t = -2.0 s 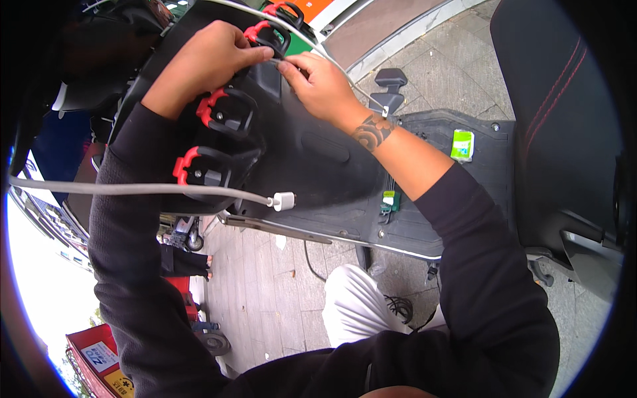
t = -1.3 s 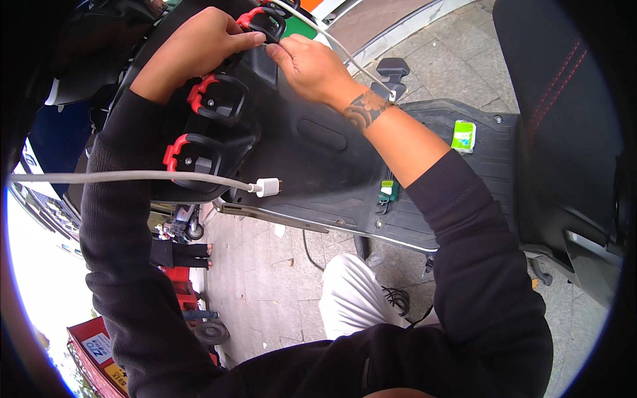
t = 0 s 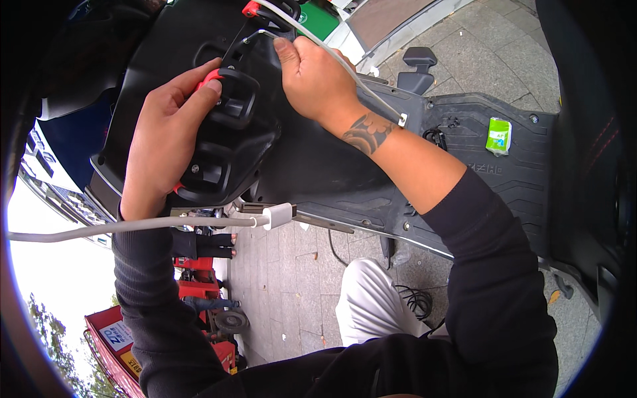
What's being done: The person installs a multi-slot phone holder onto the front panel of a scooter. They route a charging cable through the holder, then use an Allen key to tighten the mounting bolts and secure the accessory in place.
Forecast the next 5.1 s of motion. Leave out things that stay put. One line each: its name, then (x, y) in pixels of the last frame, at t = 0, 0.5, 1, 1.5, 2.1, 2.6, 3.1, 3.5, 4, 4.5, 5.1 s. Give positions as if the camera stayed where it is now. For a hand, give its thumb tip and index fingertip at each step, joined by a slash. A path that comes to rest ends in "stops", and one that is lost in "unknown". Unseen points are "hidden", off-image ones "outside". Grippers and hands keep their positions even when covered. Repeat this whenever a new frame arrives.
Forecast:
silver L-shaped Allen key: (272, 36) (272, 36) (271, 37) (273, 32) (272, 54) (271, 49) (264, 49) (257, 50) (258, 54) (258, 58) (248, 64)
left hand: (215, 84)/(217, 67) (217, 81)/(218, 65) (218, 80)/(219, 64) (213, 71)/(232, 72) (213, 67)/(239, 63) (217, 66)/(242, 67) (219, 65)/(242, 68) (216, 64)/(240, 64) (211, 67)/(234, 69) (211, 68)/(237, 68) (200, 74)/(227, 67)
right hand: (275, 44)/(298, 68) (276, 45)/(294, 74) (275, 46)/(289, 77) (284, 42)/(282, 45) (282, 59)/(272, 54) (283, 52)/(273, 43) (292, 43)/(262, 40) (282, 49)/(257, 44) (271, 57)/(260, 45) (262, 64)/(263, 53) (248, 66)/(271, 65)

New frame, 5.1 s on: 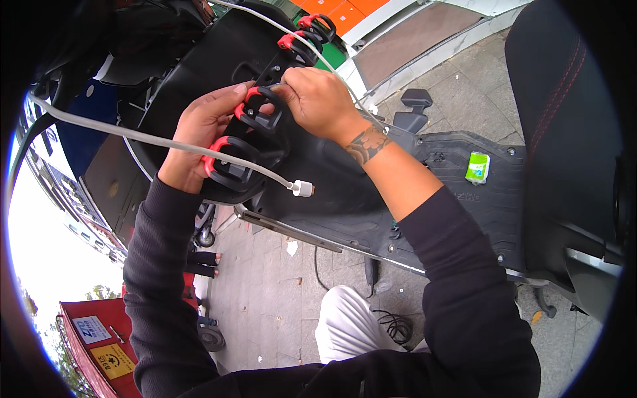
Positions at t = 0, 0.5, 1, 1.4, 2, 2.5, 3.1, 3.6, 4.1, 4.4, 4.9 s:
silver L-shaped Allen key: (275, 88) (266, 90) (259, 117) (252, 146) (277, 132) (301, 125) (296, 143) hidden hidden hidden (290, 161)
small silver wrench: hidden hidden hidden hidden hidden hidden hidden hidden (444, 355) (444, 355) (463, 348)
left hand: (238, 87)/(258, 87) (237, 87)/(257, 87) (202, 120)/(230, 105) (242, 159)/(241, 135) (248, 148)/(257, 125) (248, 143)/(252, 128) (248, 142)/(254, 122) (280, 217)/(288, 197) (387, 292)/(391, 291) (427, 337)/(429, 336) (461, 361)/(460, 358)
right hand: (275, 89)/(292, 91) (275, 88)/(281, 93) (296, 69)/(299, 67) (258, 149)/(255, 138) (287, 143)/(276, 130) (300, 131)/(314, 131) (286, 135)/(313, 162) (277, 145)/(288, 150) unknown

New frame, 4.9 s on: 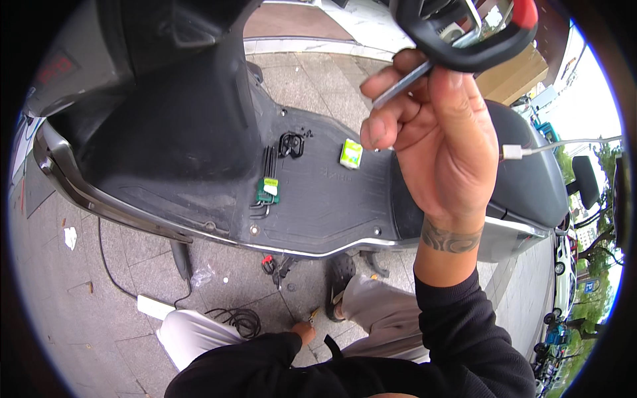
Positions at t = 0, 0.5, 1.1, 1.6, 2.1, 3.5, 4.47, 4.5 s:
silver L-shaped Allen key: (423, 70) (406, 82) (396, 80) (404, 72) (423, 28) (406, 11) (376, 24) (375, 24)
small silver wrench: (312, 320) (312, 304) outside outside outside outside outside outside
left hand: (310, 332)/(307, 331) (308, 332)/(305, 329) (311, 73)/outside (366, 20)/outside (454, 61)/outside (450, 60)/outside (443, 50)/outside (442, 50)/outside
right hand: (465, 63)/(386, 40) (432, 77)/(387, 74) (408, 73)/(393, 55) (407, 76)/(404, 57) (421, 43)/(440, 24) (401, 37)/(432, 9) (383, 22)/(349, 50) (382, 22)/(345, 51)

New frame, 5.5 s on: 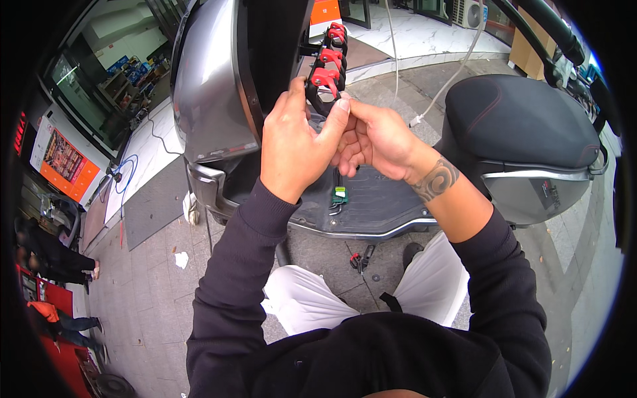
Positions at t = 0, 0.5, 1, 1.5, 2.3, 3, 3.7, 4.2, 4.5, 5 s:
silver L-shaped Allen key: (337, 98) (346, 135) (336, 118) (337, 113) (336, 101) (338, 121) (383, 84) (351, 76) (344, 77) (340, 81)
small silver wrench: (302, 95) (303, 92) (301, 96) (298, 96) (298, 98) (299, 86) (299, 76) (295, 103) stops
left hand: (347, 102)/(312, 80) (326, 99)/(304, 80) (326, 104)/(308, 87) (327, 103)/(309, 89) (329, 98)/(309, 85) (324, 99)/(306, 82) (307, 97)/(297, 72) (314, 100)/(306, 71) (322, 98)/(305, 73) (328, 102)/(305, 74)
right hand: (346, 94)/(329, 138) (345, 108)/(335, 130) (344, 120)/(339, 114) (343, 118)/(338, 106) (339, 109)/(340, 115) (342, 102)/(335, 133) (376, 95)/(370, 90) (355, 88)/(352, 78) (346, 89)/(344, 81) (344, 91)/(341, 86)

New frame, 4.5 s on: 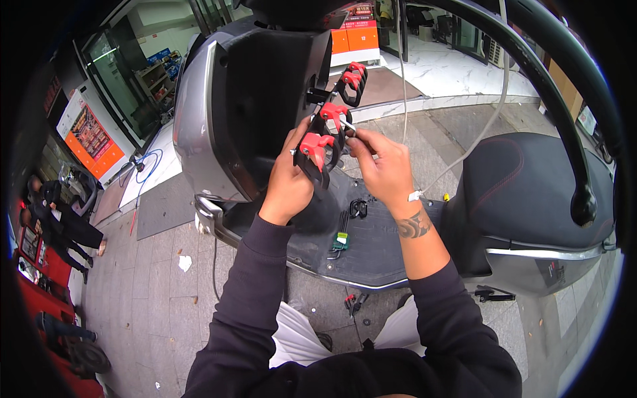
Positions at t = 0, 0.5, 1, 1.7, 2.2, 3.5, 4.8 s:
small silver wrench: (295, 152) (295, 151) (304, 150) (300, 151) (302, 150) (314, 144) (297, 146)
left hand: (325, 151)/(313, 120) (332, 155)/(314, 120) (335, 151)/(314, 114) (337, 148)/(319, 119) (336, 147)/(318, 117) (343, 146)/(319, 113) (330, 142)/(320, 123)
right hand: (353, 143)/(353, 134) (350, 146)/(349, 138) (359, 141)/(356, 126) (352, 132)/(353, 121) (351, 132)/(352, 126) (355, 127)/(353, 136) (346, 130)/(351, 135)

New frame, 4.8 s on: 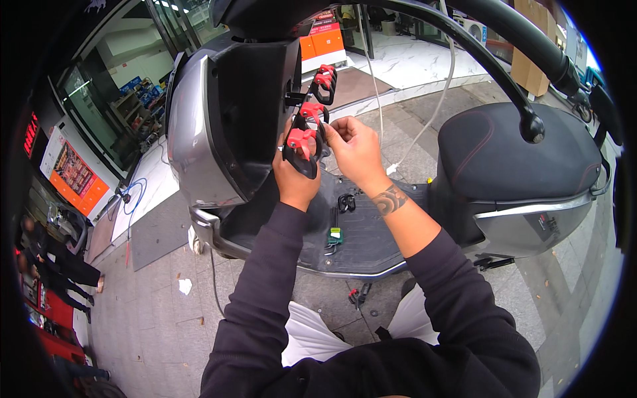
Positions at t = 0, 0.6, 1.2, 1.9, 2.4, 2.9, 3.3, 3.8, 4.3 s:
silver L-shaped Allen key: (321, 121) (330, 119) (365, 135) (325, 112) (323, 112) (322, 117) (324, 116) (319, 119) hidden
small silver wrench: (282, 148) (294, 143) (296, 134) hidden hidden hidden hidden hidden hidden
left hand: (312, 140)/(300, 124) (316, 141)/(291, 114) (312, 136)/(299, 114) (294, 142)/(294, 114) (283, 131)/(282, 128) (287, 135)/(287, 136) (293, 131)/(293, 132) (284, 138)/(286, 140) (300, 149)/(299, 142)
right hand: (324, 127)/(329, 131) (330, 124)/(326, 127) (367, 131)/(361, 134) (319, 114)/(318, 106) (313, 110)/(313, 103) (313, 113)/(313, 105) (314, 113)/(314, 107) (312, 115)/(310, 111) (320, 115)/(315, 126)

